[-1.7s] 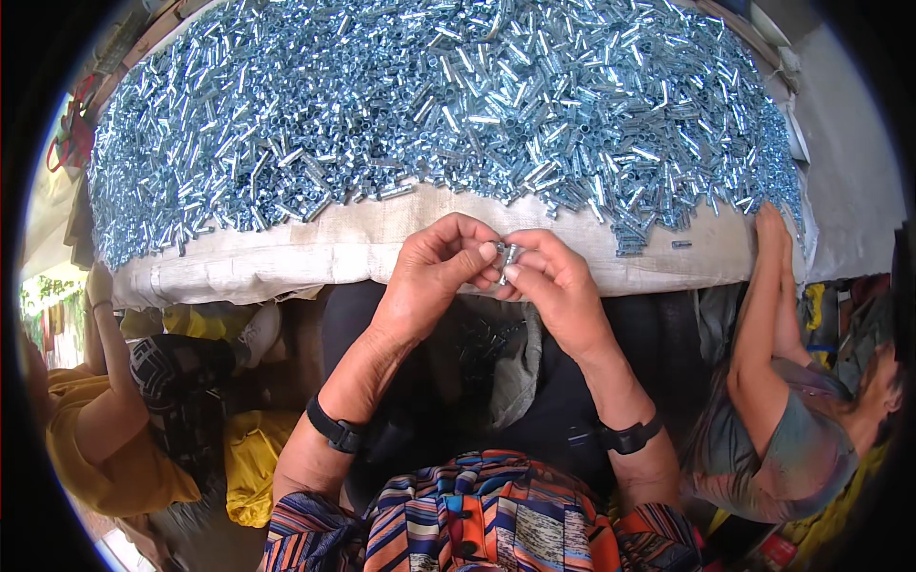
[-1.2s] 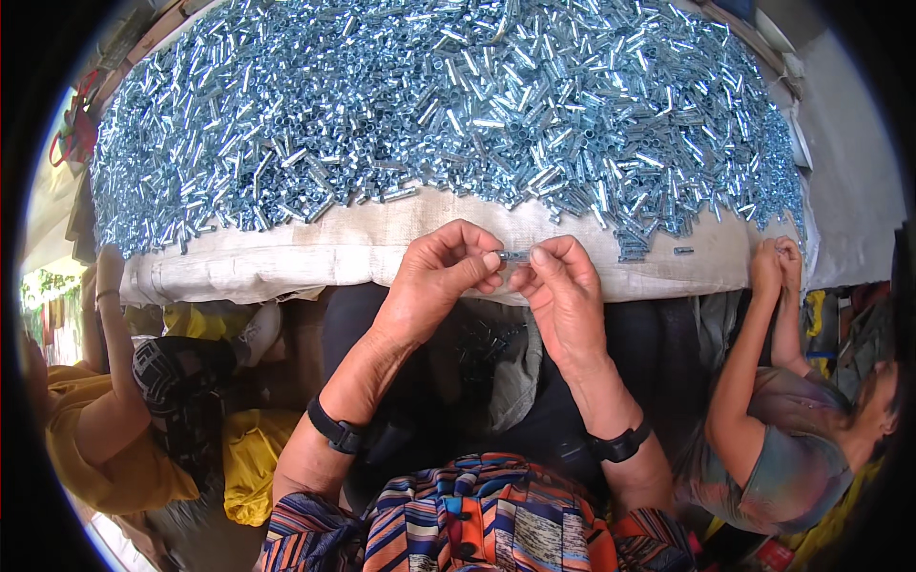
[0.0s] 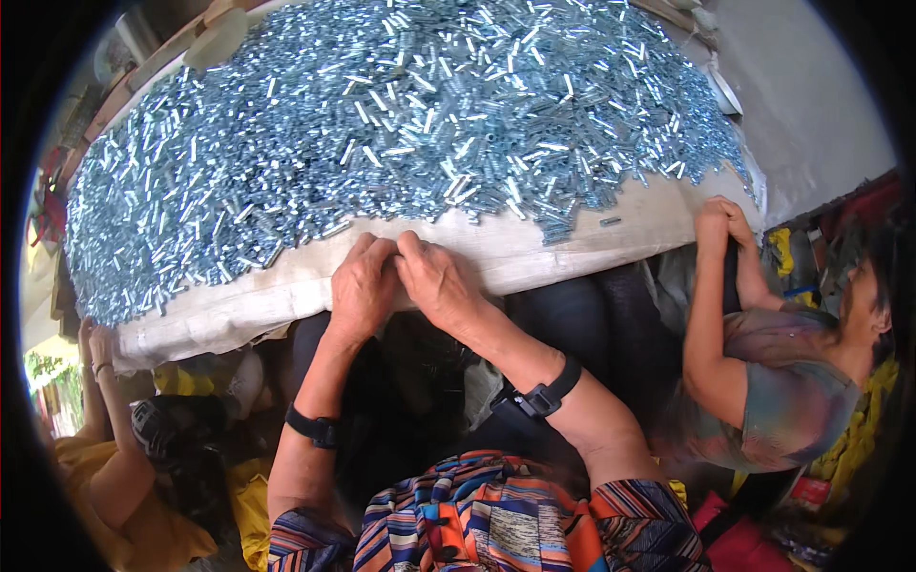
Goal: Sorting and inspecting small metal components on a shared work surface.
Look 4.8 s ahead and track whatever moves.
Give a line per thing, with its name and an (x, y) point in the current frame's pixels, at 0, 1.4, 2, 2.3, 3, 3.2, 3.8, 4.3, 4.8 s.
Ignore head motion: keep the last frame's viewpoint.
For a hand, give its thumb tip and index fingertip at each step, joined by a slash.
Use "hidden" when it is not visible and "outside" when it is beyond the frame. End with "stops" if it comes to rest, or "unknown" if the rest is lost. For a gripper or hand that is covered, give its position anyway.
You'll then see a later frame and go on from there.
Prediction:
silver metal sleeve: hidden hidden hidden (416, 241) (414, 261) (415, 267) (410, 276) (427, 271) (426, 273)
left hand: (393, 262)/(397, 251) (395, 246)/(391, 243) (392, 245)/(390, 238) (394, 248)/(399, 243) (400, 266)/(404, 259) (400, 270)/(405, 264) (390, 276)/(397, 271) (395, 271)/(400, 266) (401, 277)/(408, 277)
right hand: (406, 258)/(413, 250) (419, 237)/(435, 224) (417, 228)/(434, 218) (424, 226)/(423, 237) (429, 254)/(426, 259) (428, 263)/(425, 262) (427, 272)/(420, 267) (426, 276)/(425, 265) (426, 280)/(428, 266)

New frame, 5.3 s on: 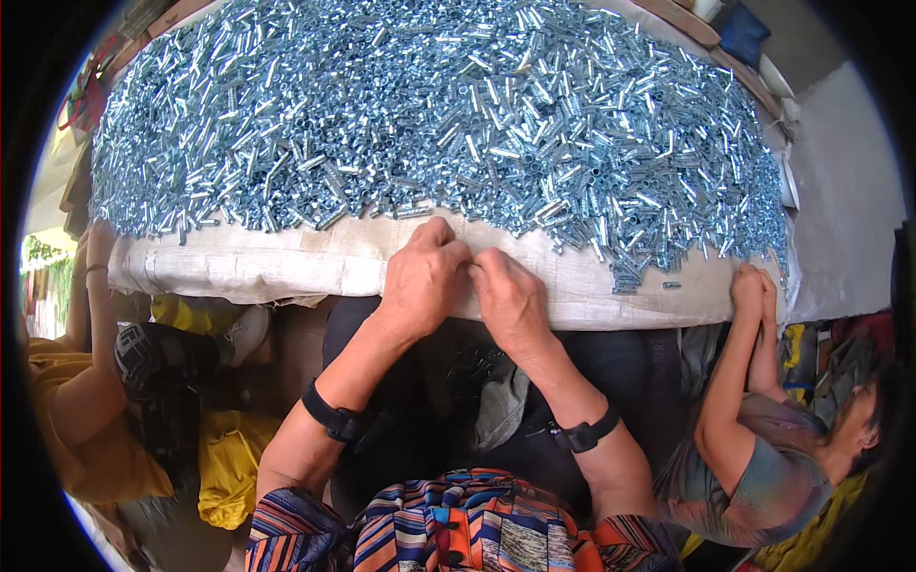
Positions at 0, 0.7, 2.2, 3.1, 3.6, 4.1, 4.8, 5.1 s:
silver metal sleeve: hidden hidden hidden hidden (563, 241) (532, 265) (520, 265) (506, 268)
left hand: (461, 271)/(465, 265) (460, 225)/(462, 221) (484, 266)/(482, 263) (433, 220)/(432, 206) (451, 206)/(442, 200) (448, 228)/(441, 220) (473, 240)/(473, 233) (485, 260)/(488, 256)
right hand: (476, 269)/(483, 266) (551, 216)/(550, 213) (505, 262)/(514, 260) (554, 273)/(565, 269) (568, 256)/(577, 248) (540, 276)/(550, 268) (533, 270)/(532, 266) (525, 274)/(523, 270)

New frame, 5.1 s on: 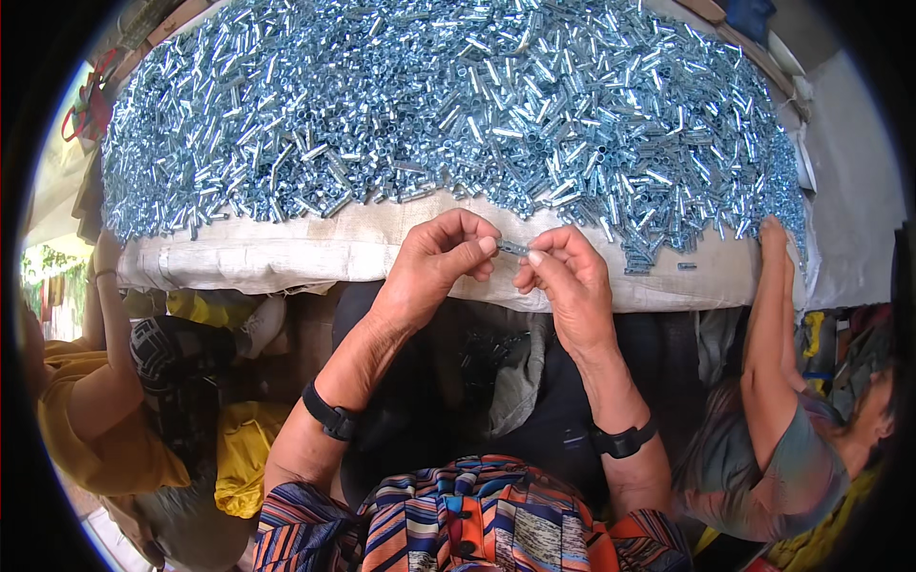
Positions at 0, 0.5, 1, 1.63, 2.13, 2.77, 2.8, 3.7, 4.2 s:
silver metal sleeve: (514, 249) (513, 262) (519, 252) (497, 288) hidden hidden hidden hidden hidden
left hand: (492, 241)/(496, 238) (486, 249)/(493, 250) (501, 252)/(499, 251) (443, 205)/(438, 201) (461, 207)/(456, 200) (483, 237)/(488, 227) (484, 239)/(489, 230) (492, 251)/(496, 243) (489, 258)/(491, 252)
right hand: (534, 255)/(532, 252) (540, 265)/(535, 263) (533, 253)/(531, 255) (505, 267)/(515, 267) (480, 174)/(478, 160) (531, 231)/(528, 230) (533, 234)/(529, 233) (534, 251)/(530, 251) (504, 252)/(518, 249)

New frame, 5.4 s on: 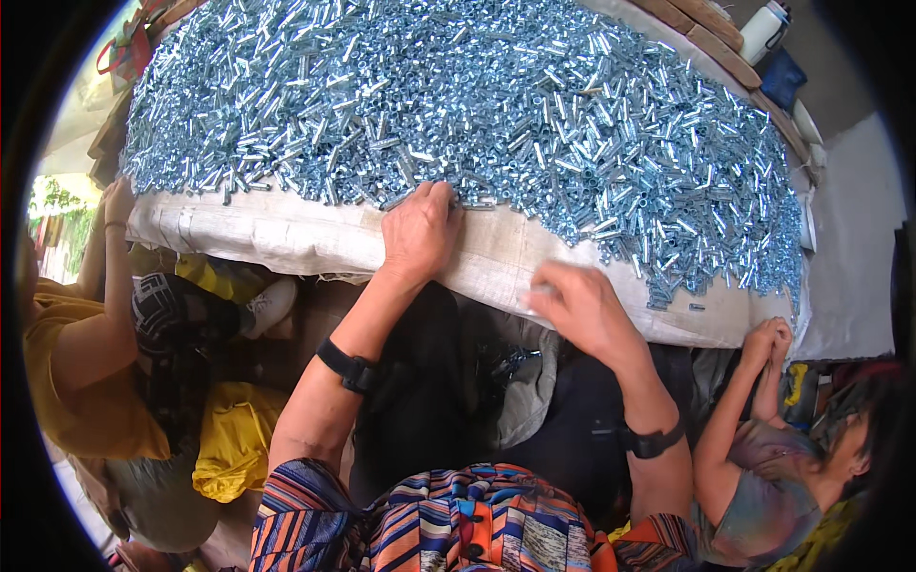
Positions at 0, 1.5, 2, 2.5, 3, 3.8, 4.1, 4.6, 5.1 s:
left hand: (457, 213)/(445, 204) (539, 276)/(539, 276) (489, 255)/(500, 247) (474, 226)/(470, 217) (494, 210)/(487, 202) (545, 259)/(546, 256) (553, 271)/(554, 267) (553, 283)/(553, 276) (549, 282)/(548, 277)
right hand: (531, 298)/(541, 286) (574, 283)/(573, 287) (519, 258)/(524, 252) (559, 274)/(569, 277) (565, 212)/(571, 212) (569, 278)/(567, 276) (561, 295)/(559, 279) (591, 276)/(587, 277) (583, 278)/(582, 282)

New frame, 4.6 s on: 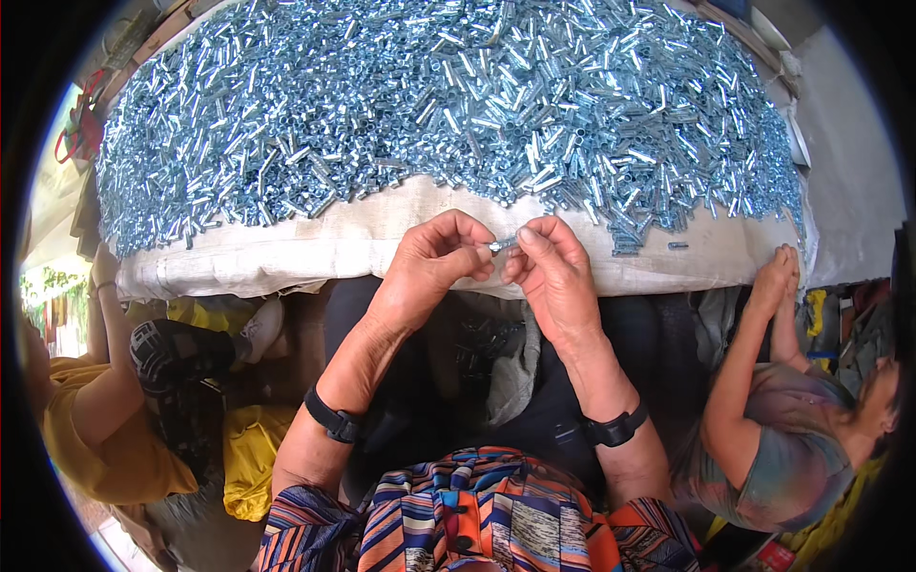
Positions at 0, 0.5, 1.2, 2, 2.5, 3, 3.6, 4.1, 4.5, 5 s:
silver metal sleeve: (505, 243) (503, 242) (468, 284) hidden hidden hidden hidden hidden hidden hidden
silver metal sleeve: hidden hidden hidden hidden (527, 213) (512, 229) (496, 236) (482, 235) (475, 269) (466, 308)
left hand: (484, 250)/(485, 242) (485, 249)/(484, 245) (438, 202)/(429, 193) (445, 191)/(432, 181) (443, 198)/(429, 192) (469, 224)/(473, 223) (475, 236)/(479, 230) (464, 236)/(467, 234) (425, 236)/(430, 228) (434, 252)/(439, 237)
right hand: (528, 233)/(525, 236) (520, 238)/(522, 242) (479, 254)/(498, 243) (533, 201)/(540, 191) (525, 223)/(533, 205) (525, 221)/(527, 225) (519, 231)/(517, 234) (495, 233)/(500, 237) (439, 235)/(449, 224) (531, 229)/(540, 228)

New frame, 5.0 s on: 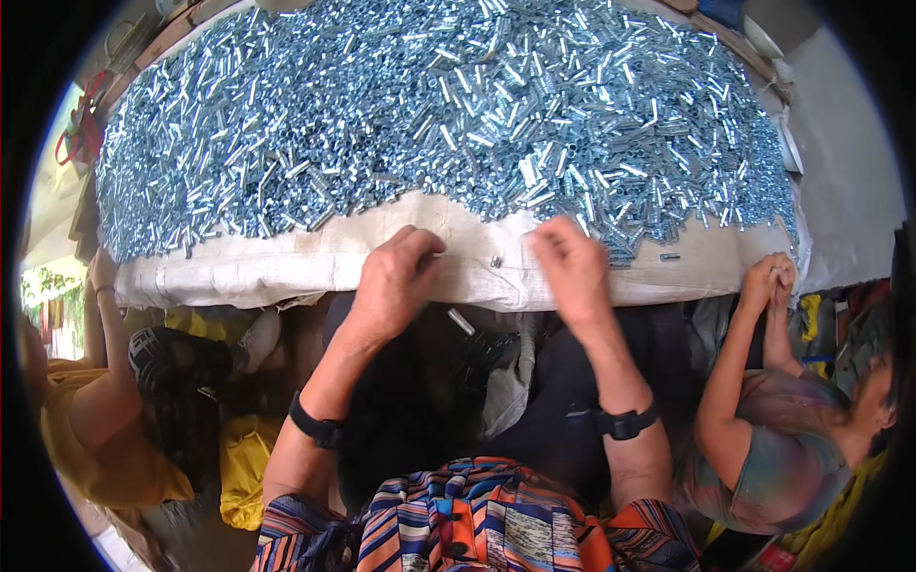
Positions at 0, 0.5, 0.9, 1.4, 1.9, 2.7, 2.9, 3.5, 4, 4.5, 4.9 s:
silver metal sleeve: hidden hidden hidden hidden (545, 219) (524, 254) (517, 259) (498, 252) (477, 250) hidden hidden
small metal cone nut: (495, 262) (487, 258) (480, 256) (472, 252) (476, 253) (499, 264) (502, 263) (484, 253) hidden hidden hidden
left hand: (430, 265)/(434, 251) (491, 268)/(488, 256) (479, 260)/(474, 253) (468, 257)/(468, 255) (469, 255)/(471, 256) (494, 262)/(497, 258) (493, 261)/(496, 257) (479, 254)/(480, 259) (452, 256)/(455, 245) (481, 227)/(470, 218) (477, 220)/(463, 215)
right hand: (524, 242)/(532, 241) (559, 212)/(565, 198) (557, 220)/(560, 207) (562, 225)/(545, 212) (561, 228)/(559, 217) (527, 256)/(524, 242) (535, 253)/(534, 247) (510, 254)/(515, 253) (471, 258)/(483, 250) (563, 227)/(570, 220) (560, 236)/(568, 231)

